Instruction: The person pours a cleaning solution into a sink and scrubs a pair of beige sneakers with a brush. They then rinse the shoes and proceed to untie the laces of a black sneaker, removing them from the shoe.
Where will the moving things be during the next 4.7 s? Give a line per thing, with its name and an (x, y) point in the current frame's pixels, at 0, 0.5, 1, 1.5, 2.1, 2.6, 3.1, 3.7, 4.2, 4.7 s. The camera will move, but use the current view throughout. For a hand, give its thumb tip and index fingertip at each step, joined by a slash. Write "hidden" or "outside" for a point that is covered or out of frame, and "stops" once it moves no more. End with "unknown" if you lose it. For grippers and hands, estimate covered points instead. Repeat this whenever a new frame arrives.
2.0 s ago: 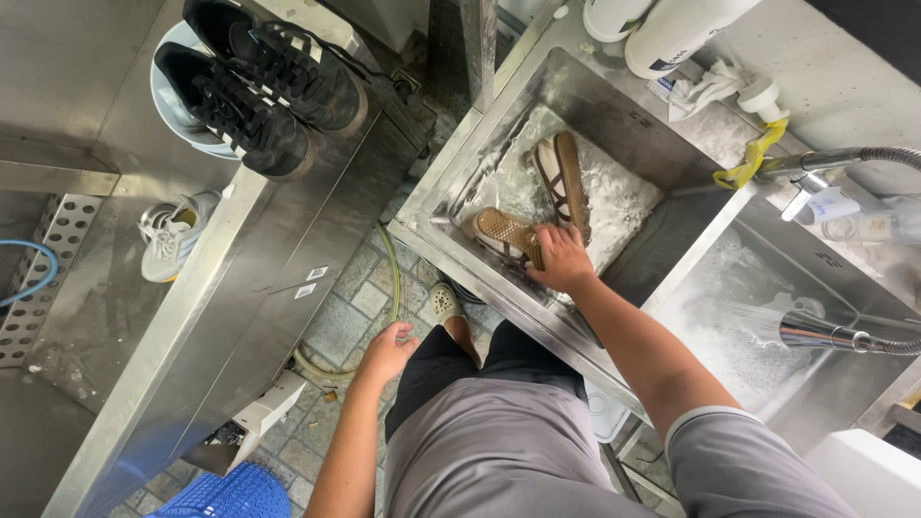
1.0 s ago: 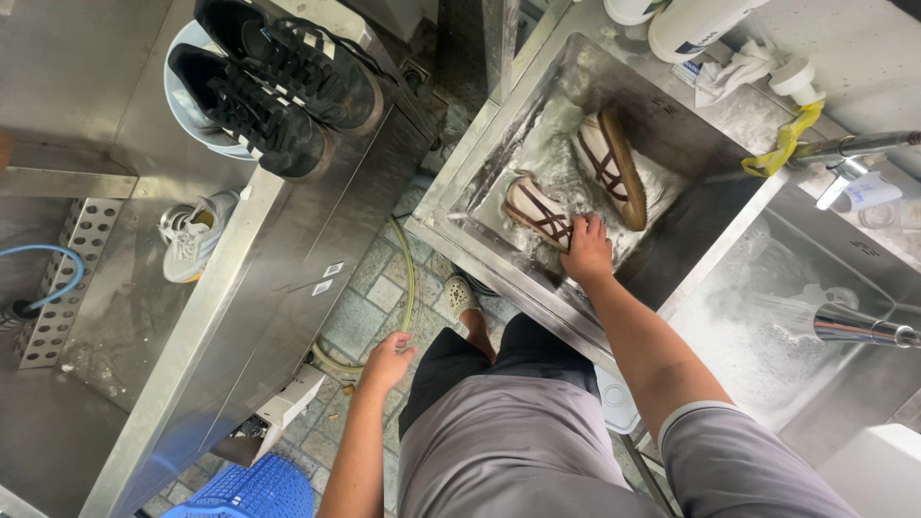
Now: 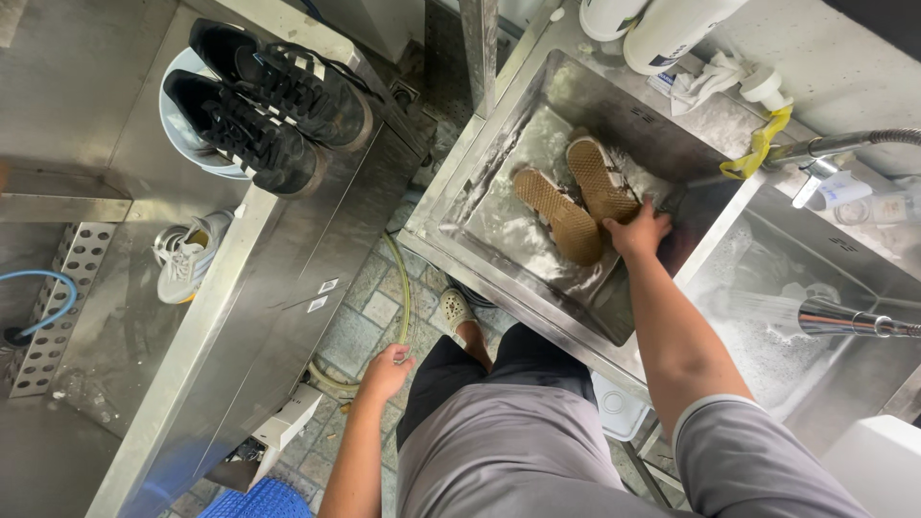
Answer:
beige sneaker with brown stripes and gum sole: (557, 216) (557, 216) (557, 216) (543, 217) stops
beige sneaker with brown stripes and gum sole: (603, 183) (588, 181) (584, 185) (584, 182) (581, 176) stops
right hand: (603, 220)/(649, 194) (594, 233)/(621, 192) (583, 237)/(615, 199) (544, 230)/(565, 197) (543, 227)/(543, 191) (543, 255)/(543, 191) stops

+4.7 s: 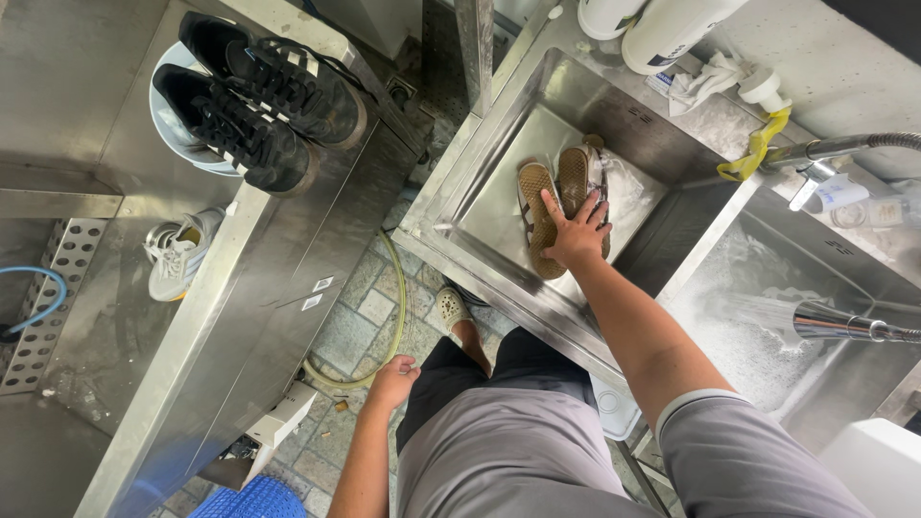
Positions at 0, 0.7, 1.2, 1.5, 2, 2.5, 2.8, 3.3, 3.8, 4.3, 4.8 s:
beige sneaker with brown stripes and gum sole: (580, 180) (581, 180) (581, 176) (583, 173) (587, 183) (582, 218) stops
left hand: (418, 368)/(413, 360) (420, 370)/(414, 361) (416, 372)/(410, 363) (414, 372)/(408, 363) (415, 371)/(409, 362) (418, 366)/(412, 354) (424, 343)/(420, 330) (444, 283)/(448, 277) (499, 340)/(505, 332) (708, 294)/(711, 283) (424, 222)/(420, 206)
right hand: (542, 255)/(545, 191) (542, 255)/(545, 191) (543, 250)/(546, 183) (545, 249)/(550, 180) (563, 239)/(588, 191) (551, 248)/(558, 223) (653, 325)/(659, 306) (742, 446)/(753, 432) (773, 429)/(787, 407) (740, 456)/(751, 436) (732, 426)/(737, 410)

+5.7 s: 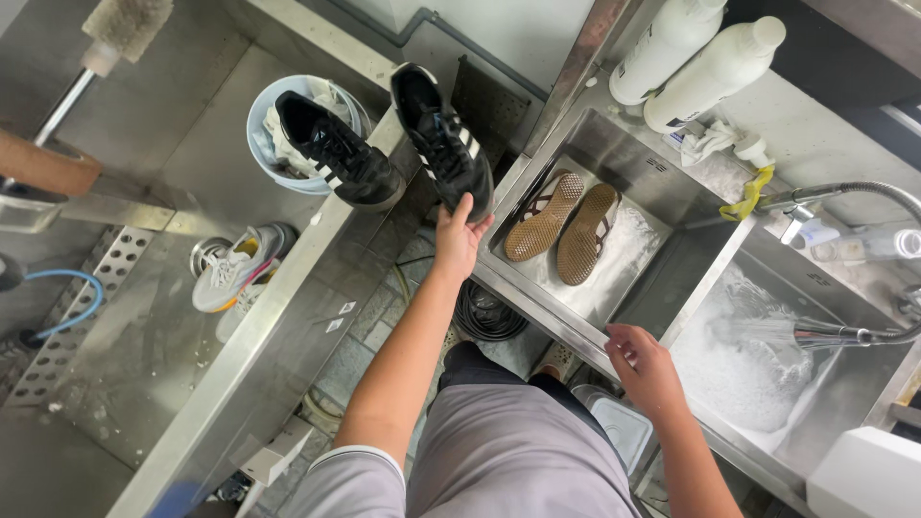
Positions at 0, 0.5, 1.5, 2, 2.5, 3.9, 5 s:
black sneaker with white stripes: (442, 141) (645, 264) (627, 319) (639, 314) (579, 325) (508, 280) (512, 272)
left hand: (468, 196)/(467, 187) (595, 350)/(593, 324) (604, 331)/(601, 322) (620, 338)/(617, 328) (571, 357)/(573, 360) (498, 269)/(503, 276) (493, 273)/(492, 269)
right hand: (611, 348)/(608, 328) (619, 304)/(648, 268) (618, 338)/(631, 313) (615, 321)/(618, 300) (582, 306)/(576, 270) (532, 286)/(526, 252) (523, 266)/(529, 256)

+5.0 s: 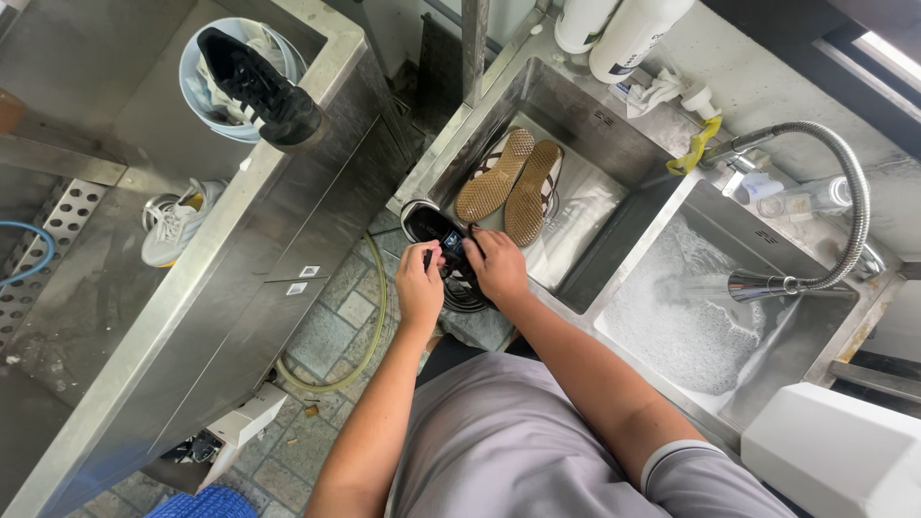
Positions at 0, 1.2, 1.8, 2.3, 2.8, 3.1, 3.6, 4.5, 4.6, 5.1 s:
left hand: (437, 251)/(435, 247) outside (494, 314)/(502, 324) (480, 254)/(466, 251) (468, 261)/(457, 256) (477, 250)/(468, 254) (463, 265)/(448, 257) (417, 333)/(413, 330) (421, 311)/(419, 301) (463, 254)/(458, 248)
right hand: (466, 242)/(474, 232) (468, 252)/(478, 238) (467, 264)/(471, 248) (481, 263)/(486, 240) (479, 260)/(482, 230) stops

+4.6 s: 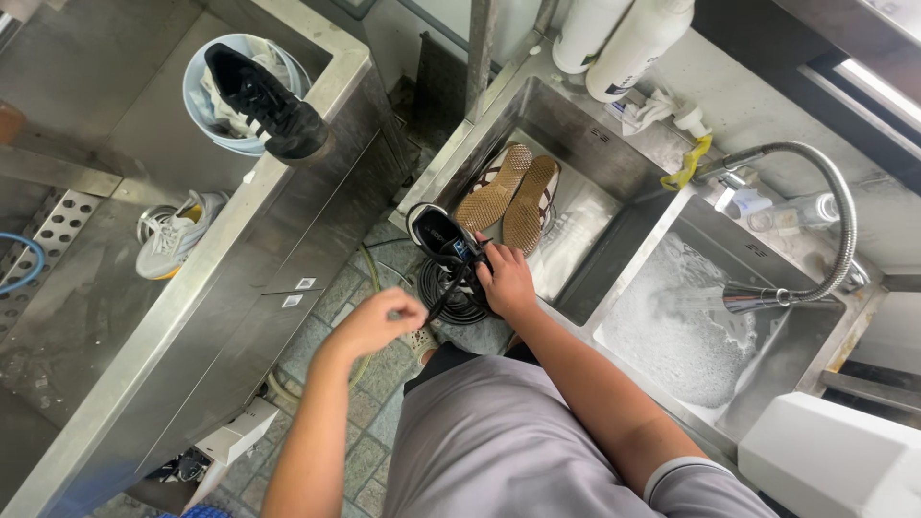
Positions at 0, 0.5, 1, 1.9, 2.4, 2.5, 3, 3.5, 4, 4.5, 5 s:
black sneaker with white stripes: (450, 246) (447, 251) (440, 263) (455, 252) (452, 253) (451, 253) (454, 263) (457, 270) (456, 259) (449, 252) (460, 260)
left hand: (422, 321)/(420, 311) (463, 265)/(457, 258) (444, 288)/(441, 285) (443, 288)/(435, 294) (447, 280)/(447, 265) (447, 280)/(446, 266) (458, 277)/(439, 268) (454, 282)/(449, 269) (459, 262)/(458, 251) (451, 276)/(449, 241) (453, 273)/(443, 269)
right hand: (478, 266)/(481, 240) (477, 266)/(474, 235) (472, 271)/(466, 239) (484, 258)/(480, 247) (464, 275)/(455, 266) (464, 275)/(458, 267) (470, 259)/(465, 265) (475, 251)/(472, 244) (454, 275)/(456, 253) (462, 250)/(460, 246) (510, 218)/(501, 225)

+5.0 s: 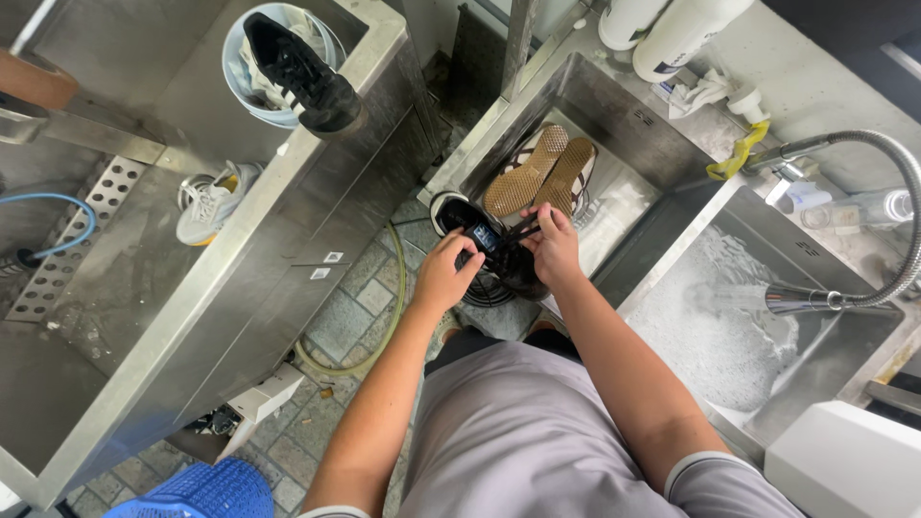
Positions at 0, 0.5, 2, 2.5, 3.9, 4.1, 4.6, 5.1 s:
black sneaker with white stripes: (489, 243) (483, 243) (494, 248) (479, 242) (485, 247) (490, 249) (500, 258) (502, 258)
left hand: (482, 256)/(471, 250) (477, 249)/(477, 246) (507, 270)/(490, 261) (498, 241)/(477, 230) (492, 267)/(484, 252) (500, 267)/(486, 257) (506, 275)/(483, 253) (505, 272)/(480, 246)
right hand: (544, 203)/(533, 209) (493, 254)/(483, 241) (571, 186)/(573, 185) (480, 246)/(469, 224) (502, 276)/(507, 265) (519, 258)/(523, 252) (543, 243)/(543, 217) (671, 201)/(673, 177)

